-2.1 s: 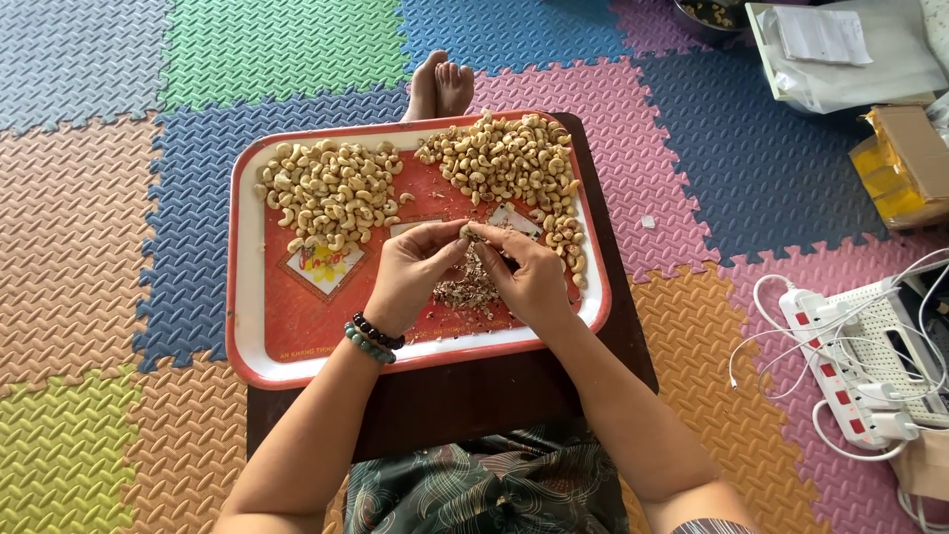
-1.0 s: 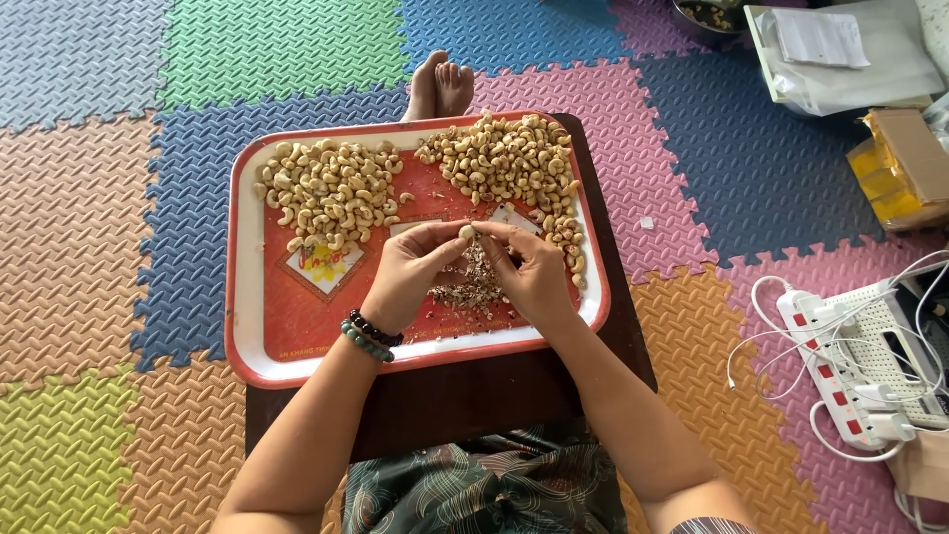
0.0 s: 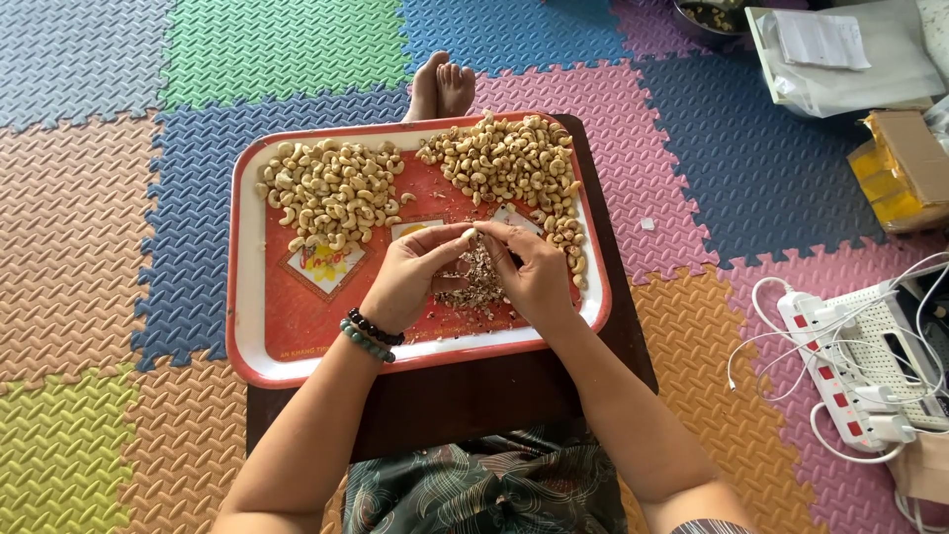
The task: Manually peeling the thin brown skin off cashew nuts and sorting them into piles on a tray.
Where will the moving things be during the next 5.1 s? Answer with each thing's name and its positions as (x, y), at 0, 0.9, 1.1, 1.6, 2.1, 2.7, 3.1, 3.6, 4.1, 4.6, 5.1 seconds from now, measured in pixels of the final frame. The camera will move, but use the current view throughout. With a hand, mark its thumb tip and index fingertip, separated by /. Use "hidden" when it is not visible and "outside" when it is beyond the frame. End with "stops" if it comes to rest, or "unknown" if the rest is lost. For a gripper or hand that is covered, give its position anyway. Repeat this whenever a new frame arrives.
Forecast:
cashew nut: (469, 234) (467, 237) (467, 236) (467, 230) (470, 233) (415, 241) (377, 247) stops
small dark-handled peeling knife: (509, 252) (504, 255) (503, 256) (510, 245) (510, 252) (602, 247) (587, 244) (515, 240) (506, 257) stops
left hand: (464, 238)/(466, 227) (467, 245)/(465, 221) (467, 246)/(455, 210) (454, 241)/(457, 208) (456, 243)/(462, 216) (420, 225)/(444, 216) (434, 249)/(468, 226) (456, 235)/(463, 224) (453, 232)/(459, 224) (456, 235)/(461, 227) (458, 238)/(462, 231)
right hand: (485, 238)/(474, 227) (478, 247)/(470, 235) (474, 249)/(470, 233) (491, 235)/(482, 216) (488, 242)/(480, 227) (551, 212)/(563, 162) (531, 222)/(529, 175) (486, 238)/(497, 191) (476, 250)/(466, 235) (475, 254)/(466, 236) (476, 254)/(466, 245)

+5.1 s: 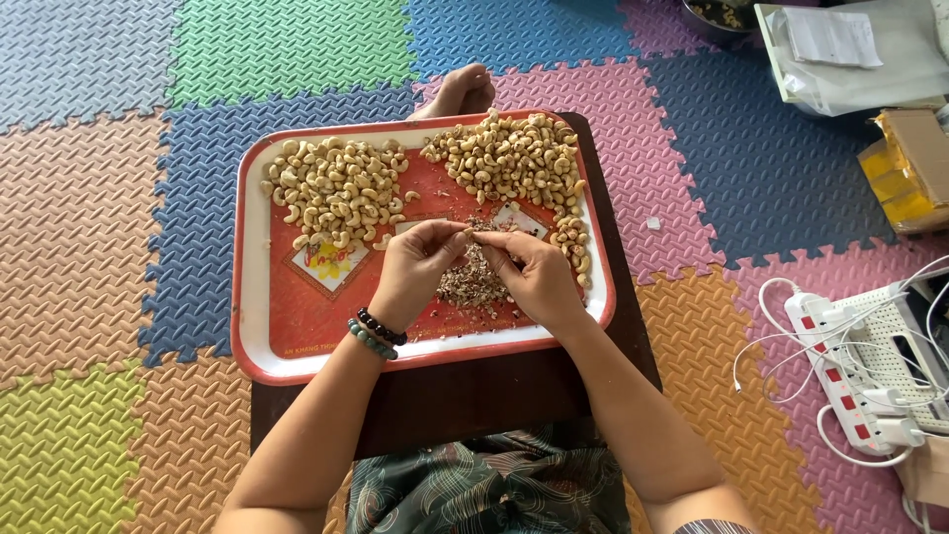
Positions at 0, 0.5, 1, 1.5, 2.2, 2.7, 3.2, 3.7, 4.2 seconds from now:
right hand: (479, 250)/(469, 241) (484, 242)/(476, 212) (479, 245)/(471, 218) (483, 237)/(475, 227) (481, 247)/(472, 224) (488, 240)/(478, 216) (478, 245)/(471, 226) (481, 245)/(474, 233) (485, 242)/(483, 226)

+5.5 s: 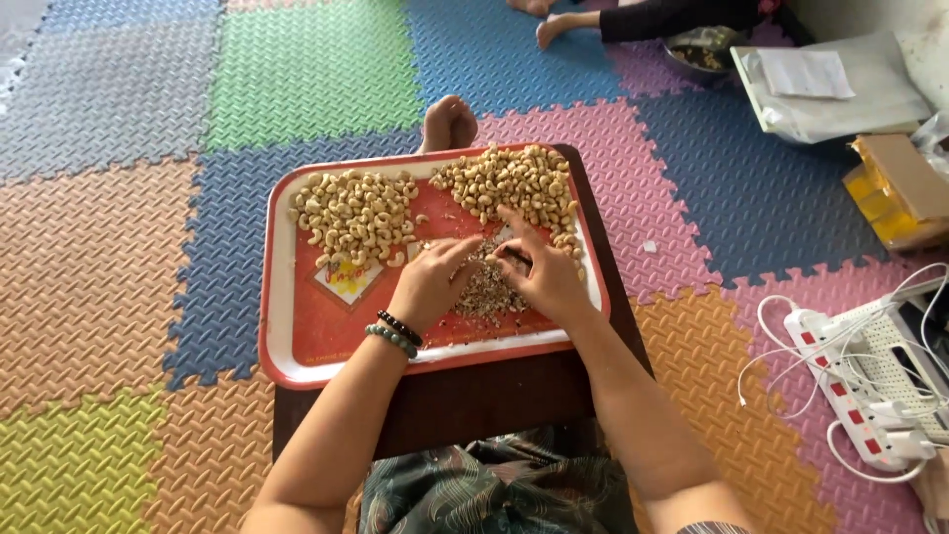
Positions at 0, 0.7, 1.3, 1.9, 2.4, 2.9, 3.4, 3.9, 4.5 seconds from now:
left hand: (475, 263)/(483, 238) (475, 263)/(476, 250) (475, 255)/(474, 244) (468, 248)/(475, 234) (466, 254)/(473, 236) (463, 251)/(466, 233) (467, 252)/(471, 234) (463, 247)/(469, 226) (473, 259)/(474, 238)
right hand: (500, 264)/(503, 205) (503, 255)/(511, 207) (502, 257)/(510, 212) (505, 252)/(510, 213) (508, 254)/(515, 215) (511, 250)/(519, 214) (505, 247)/(512, 213) (509, 241)/(511, 206) (494, 258)/(487, 229)

